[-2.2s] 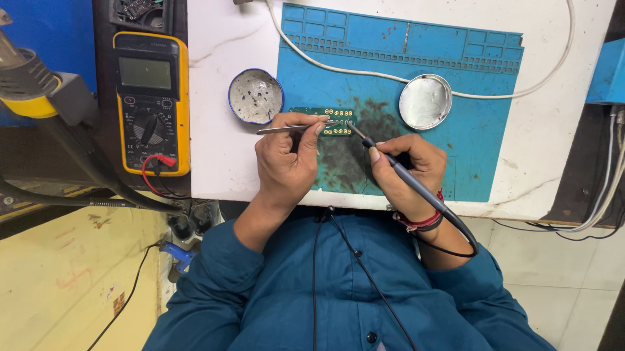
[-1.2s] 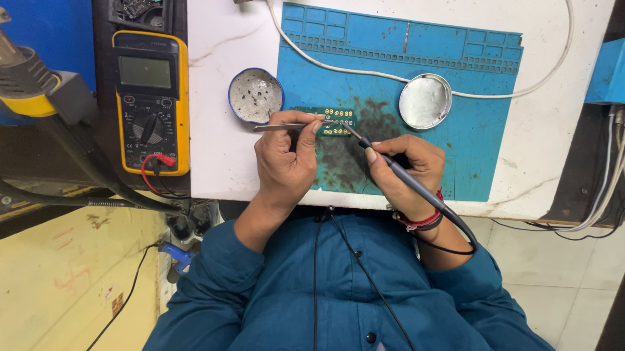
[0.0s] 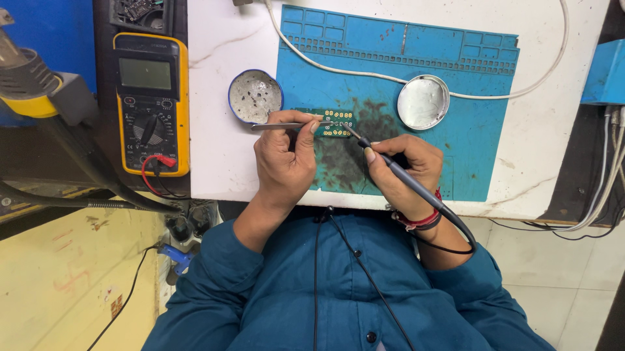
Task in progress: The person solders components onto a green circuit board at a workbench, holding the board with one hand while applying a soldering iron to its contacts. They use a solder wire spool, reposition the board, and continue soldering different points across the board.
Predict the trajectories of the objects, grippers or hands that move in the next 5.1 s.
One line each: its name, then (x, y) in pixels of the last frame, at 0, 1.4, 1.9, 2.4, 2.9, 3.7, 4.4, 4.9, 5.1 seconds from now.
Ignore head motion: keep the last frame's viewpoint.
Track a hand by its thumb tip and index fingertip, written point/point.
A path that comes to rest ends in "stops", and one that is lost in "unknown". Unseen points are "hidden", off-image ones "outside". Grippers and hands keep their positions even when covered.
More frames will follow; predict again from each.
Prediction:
green circuit board: (323, 122) (335, 111) stops
metal tweezers: (293, 125) (297, 129) (305, 134) stops
grey soldering iron: (404, 176) (411, 193) (408, 188) stops
left hand: (314, 122)/(307, 118) (327, 126)/(321, 122) (331, 130)/(321, 127) stops

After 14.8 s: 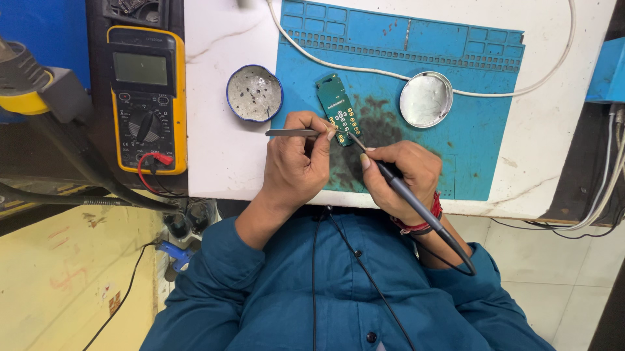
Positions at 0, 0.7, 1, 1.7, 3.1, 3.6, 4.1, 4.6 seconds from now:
grey soldering iron: (406, 193) (407, 193) (406, 179) (415, 187) (413, 188) (411, 187) (415, 189) (410, 187)
right hand: (365, 158)/(372, 152) (367, 156)/(373, 151) (369, 150)/(380, 139) (369, 152)/(375, 150) stops

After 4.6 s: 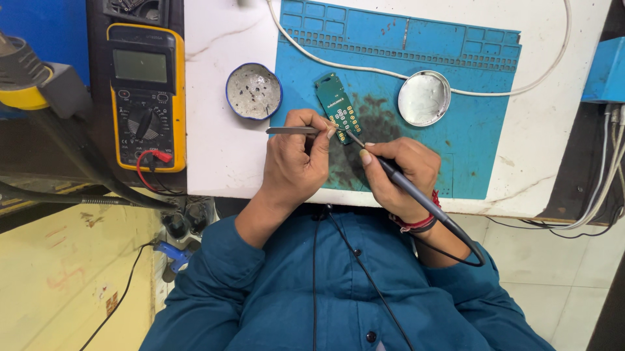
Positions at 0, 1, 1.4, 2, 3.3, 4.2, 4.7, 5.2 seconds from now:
green circuit board: (338, 108) (339, 108) (332, 111) (322, 119) stops
metal tweezers: (306, 131) (296, 129) (280, 131) (301, 133) (299, 132) stops
grey soldering iron: (408, 186) (397, 173) (364, 157) (407, 170) (407, 182) stops
left hand: (331, 128)/(321, 124) (322, 124)/(314, 120) (310, 124)/(299, 121) (328, 130)/(322, 124) (326, 127)/(317, 123) (326, 127)/(317, 123) (321, 127)/(312, 122) (320, 126)/(314, 122)
right hand: (366, 152)/(372, 149) (363, 141)/(377, 117) (338, 139)/(355, 104) (379, 133)/(390, 119) (366, 149)/(372, 144) stops

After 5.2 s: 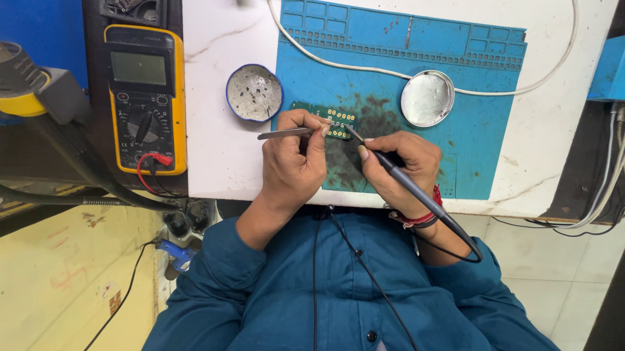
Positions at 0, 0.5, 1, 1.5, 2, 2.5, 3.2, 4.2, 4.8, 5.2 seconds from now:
metal tweezers: (297, 132) (294, 129) (295, 128) (295, 128) (295, 129) (296, 129) (294, 128) (369, 9) (361, 29) (361, 29)
grey soldering iron: (406, 181) (404, 181) (405, 182) (406, 182) (408, 182) (409, 182) (402, 179) (415, 167) stops
left hand: (322, 126)/(315, 122) (321, 125)/(311, 120) (321, 124)/(312, 119) (323, 124)/(311, 119) (322, 125)/(313, 120) (323, 125)/(314, 120) (320, 122)/(311, 120) (339, 79)/(334, 49) outside unknown
right hand: (364, 148)/(370, 142) (362, 150)/(368, 143) (363, 151)/(368, 144) (364, 151)/(370, 144) (367, 148)/(371, 143) (366, 150)/(372, 147) (361, 150)/(367, 143) (381, 132)/(387, 127) stops

